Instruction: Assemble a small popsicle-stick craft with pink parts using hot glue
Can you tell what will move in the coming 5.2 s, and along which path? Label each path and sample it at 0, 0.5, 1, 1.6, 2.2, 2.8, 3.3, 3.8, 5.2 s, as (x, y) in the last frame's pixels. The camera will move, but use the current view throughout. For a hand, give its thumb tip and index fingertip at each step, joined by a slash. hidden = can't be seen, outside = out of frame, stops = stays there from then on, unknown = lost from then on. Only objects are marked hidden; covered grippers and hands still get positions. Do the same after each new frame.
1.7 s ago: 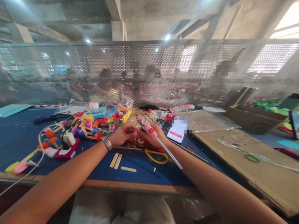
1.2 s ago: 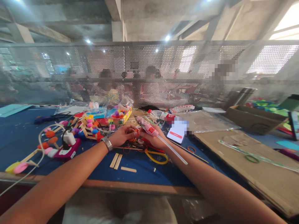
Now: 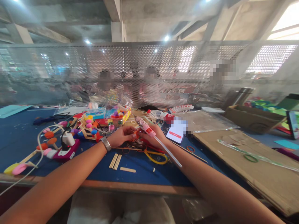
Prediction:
pink patterned hot glue gun: (145, 127) (145, 127) (146, 127) (145, 126) (152, 121) (148, 124) (147, 127) stops
right hand: (137, 133)/(138, 133) (138, 133)/(140, 135) (138, 131)/(141, 134) (139, 130)/(143, 134) (143, 125)/(147, 129) (140, 129)/(140, 129) (139, 132)/(141, 133) stops

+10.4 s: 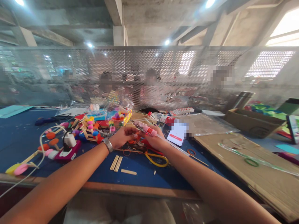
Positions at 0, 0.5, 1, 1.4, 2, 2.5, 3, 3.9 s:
pink patterned hot glue gun: (146, 128) (149, 129) (149, 128) (151, 123) (152, 122) (150, 123) (147, 122) (146, 125)
right hand: (138, 132)/(143, 135) (138, 134)/(142, 136) (138, 133)/(142, 135) (143, 128)/(146, 131) (147, 129)/(148, 128) (141, 131)/(148, 130) (143, 132)/(144, 129) (140, 136)/(143, 132)

